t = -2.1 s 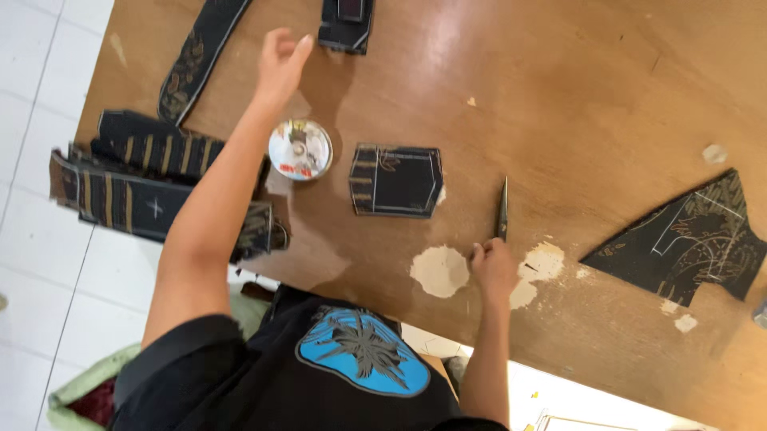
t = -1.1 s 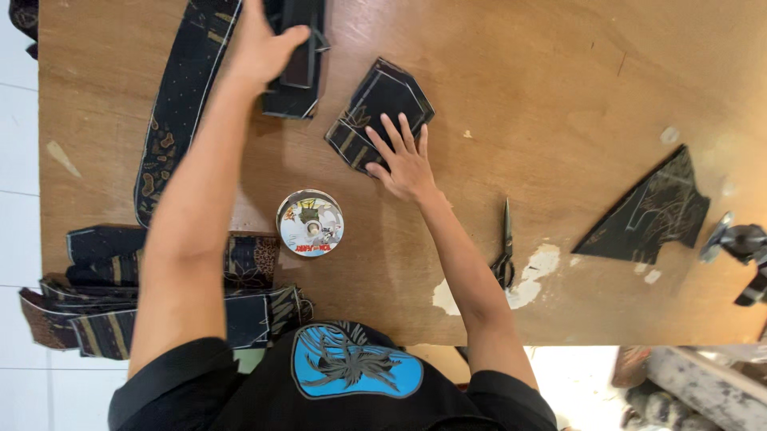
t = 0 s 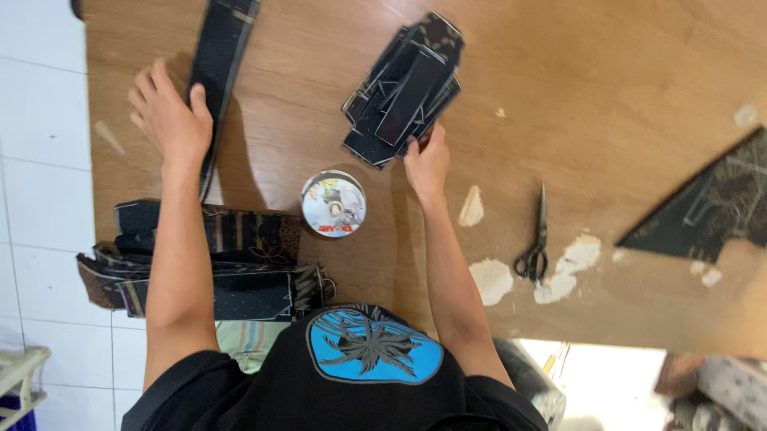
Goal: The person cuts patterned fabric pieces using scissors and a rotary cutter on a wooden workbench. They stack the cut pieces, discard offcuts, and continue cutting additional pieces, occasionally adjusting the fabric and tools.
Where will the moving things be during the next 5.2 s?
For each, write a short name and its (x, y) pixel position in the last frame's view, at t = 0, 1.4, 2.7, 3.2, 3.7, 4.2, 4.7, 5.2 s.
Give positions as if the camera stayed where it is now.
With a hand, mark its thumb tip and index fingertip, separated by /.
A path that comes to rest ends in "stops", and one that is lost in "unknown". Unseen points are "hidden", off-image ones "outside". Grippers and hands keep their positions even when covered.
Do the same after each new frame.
stack of small cut fabric pieces: (405, 87) (328, 112) stops
long rounded fabric strip: (221, 72) (235, 176) (386, 151) (359, 130) (372, 85) (373, 58) (365, 56) (365, 56)
left hand: (203, 92)/(167, 62) (208, 182)/(223, 169) (312, 94)/(333, 125) unknown
right hand: (408, 139)/(424, 123) (248, 201)/(220, 157) (378, 195)/(373, 157) (370, 196)/(365, 167) (460, 109)/(485, 69) (428, 26)/outside (407, 83)/(414, 83) (336, 88)/(344, 57)

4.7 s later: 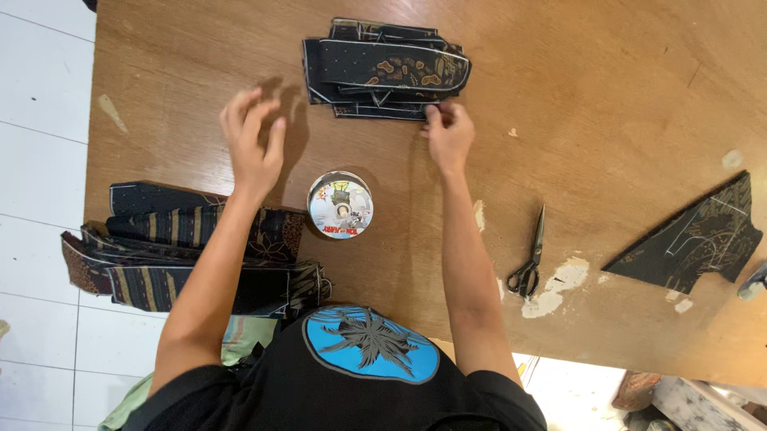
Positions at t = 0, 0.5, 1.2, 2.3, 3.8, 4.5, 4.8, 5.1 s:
black scissors: (533, 257) (533, 257) (500, 254) (550, 416) hidden hidden hidden hidden
large chalk-marked patterned fabric piece: (698, 239) (698, 239) (698, 239) (698, 239) (699, 259) (677, 336) (687, 344) (689, 349)
electric rotary fabric cutter: (756, 281) (756, 281) (756, 281) hidden outside (765, 399) (742, 417) (697, 407)
left hand: (282, 123)/(277, 108) (265, 215)/(266, 207) (325, 299)/(329, 294) outside (687, 301)/(694, 299) (669, 376)/(674, 371) (681, 381)/(686, 376) (683, 383)/(690, 379)
right hand: (429, 98)/(435, 99) (359, 96)/(370, 65) (473, 279)/(507, 270) outside/(538, 428) outside (727, 398)/(722, 398) (698, 417)/(698, 414) (668, 422)/(669, 414)

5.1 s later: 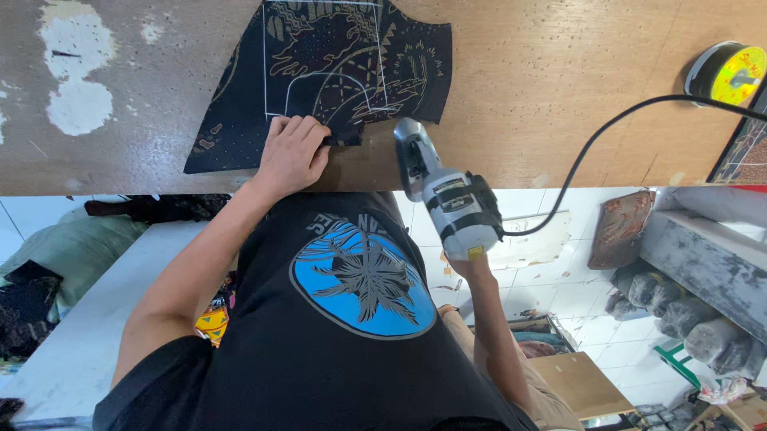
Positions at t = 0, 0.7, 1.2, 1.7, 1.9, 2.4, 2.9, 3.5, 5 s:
large chalk-marked patterned fabric piece: (318, 79) (318, 100) (316, 94) (319, 95) (319, 92) (314, 84) (303, 87) (273, 49) (273, 49)
electric rotary fabric cutter: (451, 201) (419, 183) (419, 172) (420, 159) (420, 150) (423, 110) (420, 37) hidden outside
left hand: (326, 148)/(327, 135) (348, 125)/(336, 78) (348, 111)/(335, 61) (333, 54)/(321, 4) (334, 52)/(322, 0) (334, 52)/outside (335, 50)/outside (444, 107)/(438, 29) unknown
right hand: (443, 239)/(443, 227) (400, 216)/(406, 210) (398, 205)/(408, 196) (395, 192)/(407, 186) (394, 185)/(407, 176) (392, 150)/(404, 147) (386, 92)/(392, 99) outside (445, 33)/(449, 57)

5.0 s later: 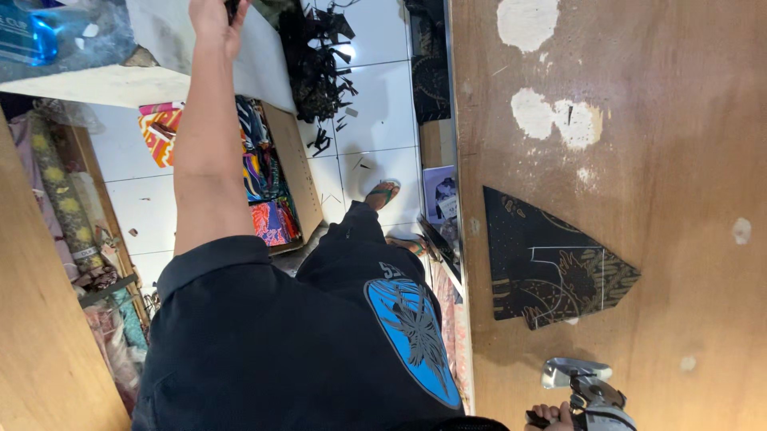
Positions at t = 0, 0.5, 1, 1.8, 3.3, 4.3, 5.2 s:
large chalk-marked patterned fabric piece: (551, 263) (551, 263) (545, 278) (547, 257) (522, 268) (521, 262) (524, 254)
electric rotary fabric cutter: (592, 399) (599, 424) (599, 418) (576, 422) (511, 381) (572, 348) (585, 354)
right hand: (574, 389)/(563, 396) (576, 404)/(563, 411) (558, 412)/(556, 426) (534, 417)/(532, 428) (486, 393)/(484, 388) (535, 350)/(529, 362) (551, 364)/(549, 374)

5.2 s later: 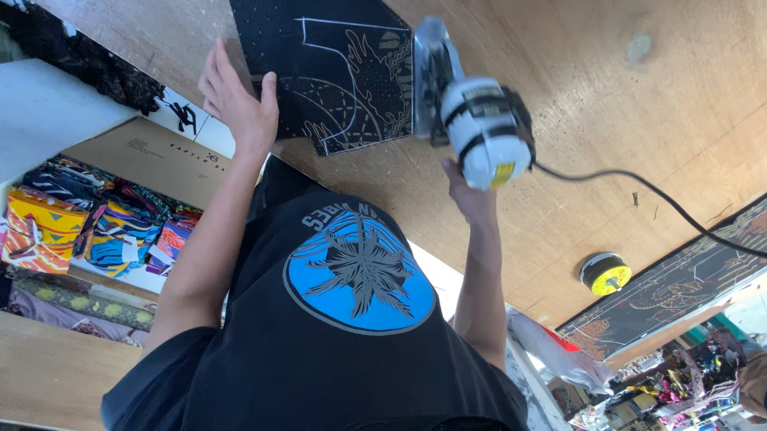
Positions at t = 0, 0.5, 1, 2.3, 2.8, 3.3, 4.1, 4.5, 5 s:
large chalk-marked patterned fabric piece: (330, 72) (329, 61) (386, 27) (363, 90) (361, 90) (360, 79) (346, 67) (348, 51) (344, 36)
electric rotary fabric cutter: (477, 120) (501, 215) (497, 214) (420, 214) (421, 202) (431, 164) (459, 39) hidden hidden
left hand: (270, 78)/(217, 41) (261, 18)/(237, 4) (396, 10)/outside (368, 109)/(372, 68) (372, 107)/(376, 64) (374, 105)/(376, 63) (375, 107)/(379, 58) (374, 104)/(377, 57) (414, 108)/(427, 72)
right hand: (447, 160)/(453, 170) (454, 223)/(453, 240) (454, 231)/(455, 244) (394, 238)/(396, 228) (388, 223)/(396, 217) (394, 189)/(397, 204) (412, 71)/(425, 71) unknown

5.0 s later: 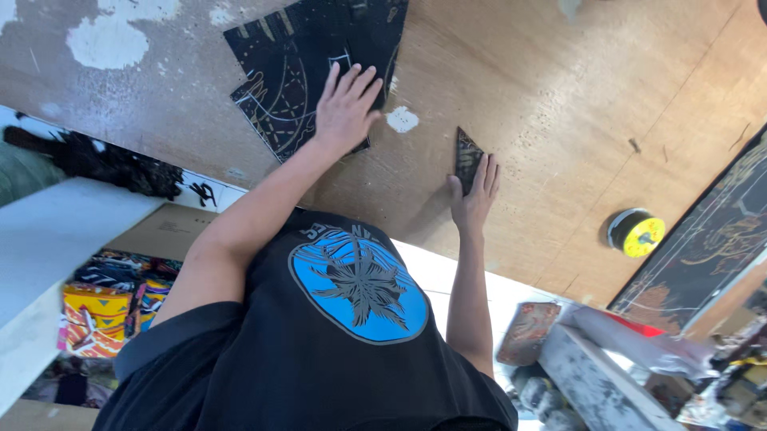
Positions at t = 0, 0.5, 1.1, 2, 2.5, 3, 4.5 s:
large chalk-marked patterned fabric piece: (302, 74) (302, 74) (302, 74) (302, 74) (302, 74) (299, 71) (267, 53)
electric rotary fabric cutter: hidden hidden outside outside outside outside (398, 193)
small triangular fabric offcut: (469, 158) (466, 140) (362, 176) hidden hidden hidden hidden
long tapered fabric offcut: (378, 54) (433, 151) (327, 149) hidden hidden hidden hidden
left hand: (378, 114)/(378, 78) (436, 206)/(446, 177) (317, 160)/(300, 119) (125, 199)/(114, 193) (247, 165)/(260, 154) (296, 136)/(294, 144) (266, 118)/(270, 105)
right hand: (452, 175)/(487, 155) (440, 173)/(425, 156) (365, 165)/(363, 162) (309, 90)/(314, 94) outside outside (406, 232)/(408, 215)

